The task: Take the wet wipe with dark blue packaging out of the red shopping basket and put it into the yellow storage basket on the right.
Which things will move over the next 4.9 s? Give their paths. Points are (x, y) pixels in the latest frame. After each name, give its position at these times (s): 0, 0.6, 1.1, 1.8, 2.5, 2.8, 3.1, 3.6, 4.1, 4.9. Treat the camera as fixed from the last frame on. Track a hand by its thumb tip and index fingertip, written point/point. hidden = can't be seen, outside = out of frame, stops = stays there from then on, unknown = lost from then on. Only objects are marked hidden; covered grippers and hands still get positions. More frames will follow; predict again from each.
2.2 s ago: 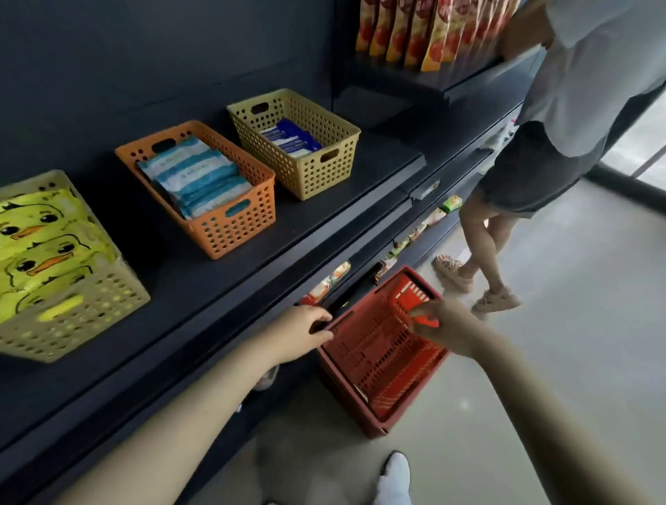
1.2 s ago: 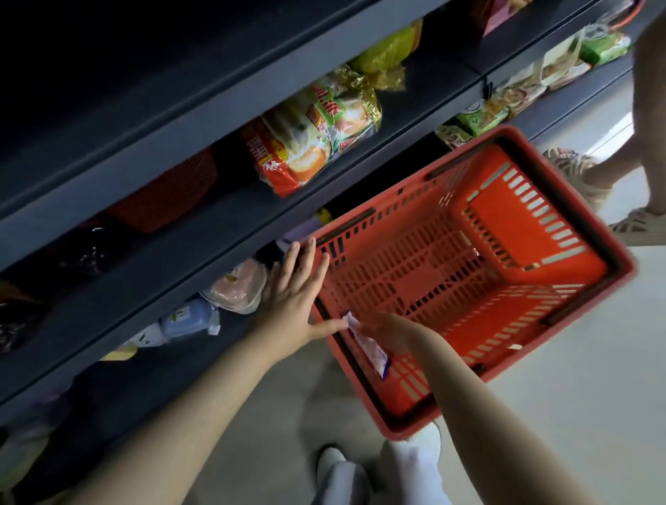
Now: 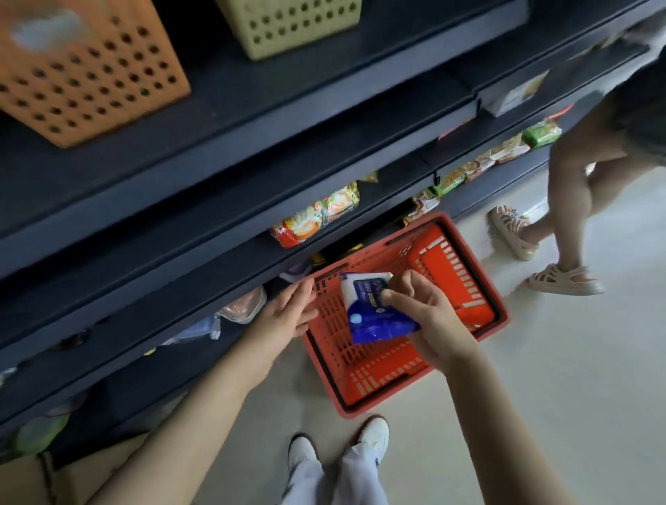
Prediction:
dark blue and white wet wipe pack: (375, 309) hidden hidden outside outside outside outside outside outside outside
left hand: (310, 282)/(318, 275) outside outside outside outside outside outside outside outside outside
right hand: (379, 293)/(405, 298) outside outside outside outside outside outside outside outside outside

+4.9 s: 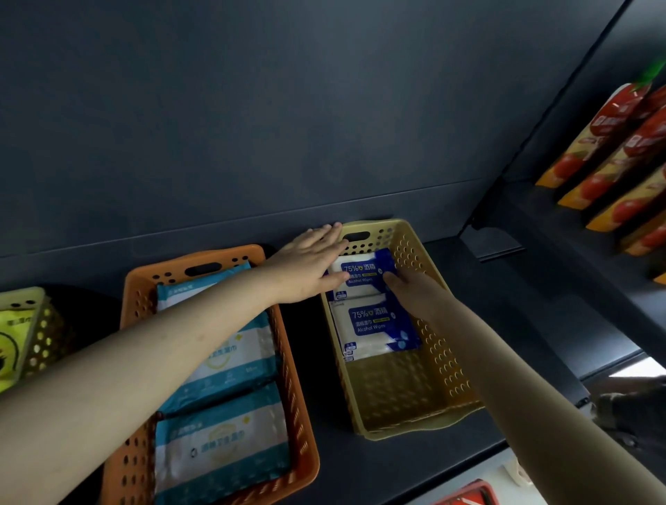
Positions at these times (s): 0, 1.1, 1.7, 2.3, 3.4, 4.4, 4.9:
left hand: (348, 270)/(348, 232) (347, 269)/(348, 232) (348, 268)/(348, 232) (323, 256)/(326, 217) (205, 355)/(215, 292) (188, 323)/(208, 295) (196, 346)/(210, 290)
right hand: (385, 272)/(381, 280) (378, 276)/(371, 288) (366, 331)/(378, 300) (374, 307)/(373, 266) (224, 394)/(216, 352) (211, 393)/(211, 335) (207, 443)/(211, 401)

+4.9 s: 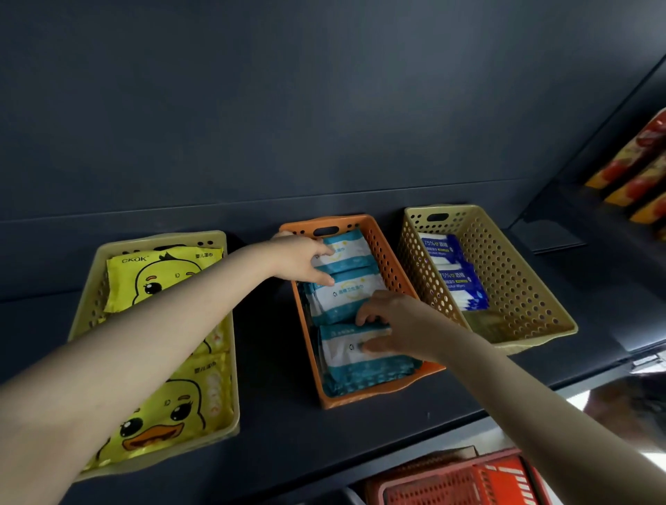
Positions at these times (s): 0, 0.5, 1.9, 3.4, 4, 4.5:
left hand: (339, 280)/(336, 246) (339, 292)/(353, 249) (201, 297)/(180, 259) (93, 308)/(82, 263) (126, 304)/(143, 263) (104, 304)/(91, 259)
right hand: (360, 344)/(354, 319) (357, 352)/(348, 325) (317, 277)/(322, 247) (145, 313)/(159, 266) (122, 350)/(157, 298) (130, 348)/(148, 296)

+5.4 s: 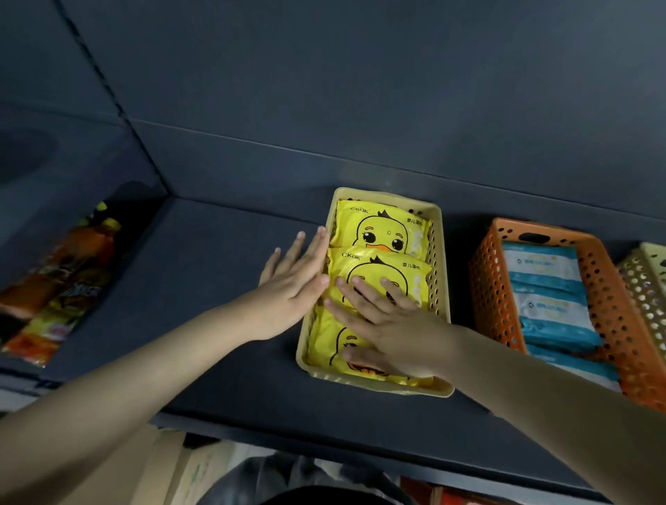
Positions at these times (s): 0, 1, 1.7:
left hand: (325, 274)/(328, 231) (329, 265)/(332, 225) (336, 230)/(338, 197)
right hand: (342, 354)/(325, 298) (343, 296)/(347, 257) (371, 241)/(384, 212)

